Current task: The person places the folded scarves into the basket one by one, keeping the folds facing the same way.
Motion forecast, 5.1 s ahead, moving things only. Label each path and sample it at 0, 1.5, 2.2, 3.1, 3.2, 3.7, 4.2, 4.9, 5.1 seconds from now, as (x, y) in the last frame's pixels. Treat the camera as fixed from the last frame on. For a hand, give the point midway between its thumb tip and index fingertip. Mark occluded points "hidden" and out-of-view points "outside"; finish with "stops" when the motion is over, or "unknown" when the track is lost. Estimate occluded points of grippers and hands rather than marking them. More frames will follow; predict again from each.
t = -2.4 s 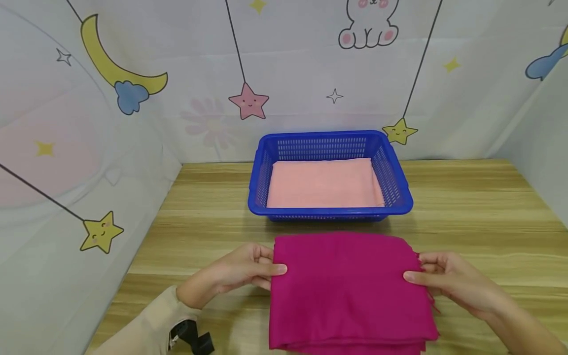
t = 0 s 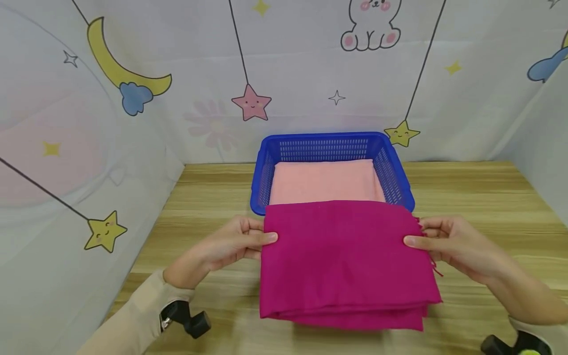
folded magenta scarf: (345, 261) (340, 231) (339, 216) (334, 201) (333, 198) (330, 190) (331, 182) (331, 172) (331, 170)
left hand: (275, 238) (270, 207) (272, 194) (260, 183) (261, 181) (265, 172) (267, 165) (268, 156) (271, 154)
right hand: (400, 235) (390, 211) (385, 197) (390, 181) (389, 179) (384, 169) (384, 160) (377, 151) (374, 149)

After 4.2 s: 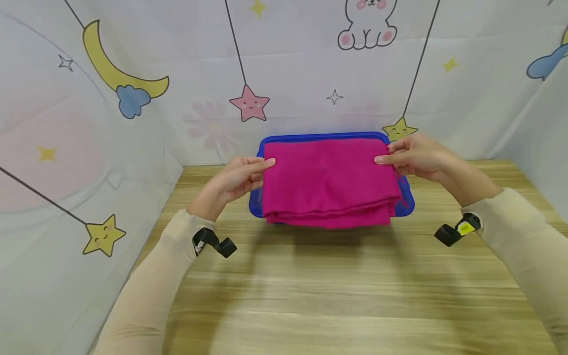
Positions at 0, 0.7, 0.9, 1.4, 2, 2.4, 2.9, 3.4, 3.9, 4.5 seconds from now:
folded magenta scarf: (330, 181) (329, 171) (329, 170) (327, 168) (325, 170) (326, 173) (324, 177) stops
left hand: (265, 166) (266, 157) (269, 155) (273, 152) (274, 155) (279, 157) (279, 161) stops
right hand: (382, 159) (375, 149) (373, 148) (367, 146) (362, 150) (357, 156) (355, 161) (354, 164) (356, 167) (360, 170)

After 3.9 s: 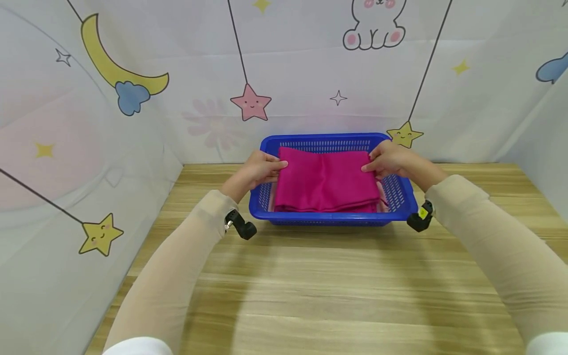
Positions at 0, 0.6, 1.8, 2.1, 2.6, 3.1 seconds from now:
left hand: (282, 164) (279, 166) (277, 159) (277, 158) (270, 148) (262, 143)
right hand: (359, 170) (363, 173) (366, 173) (371, 167) (380, 159) (396, 161)

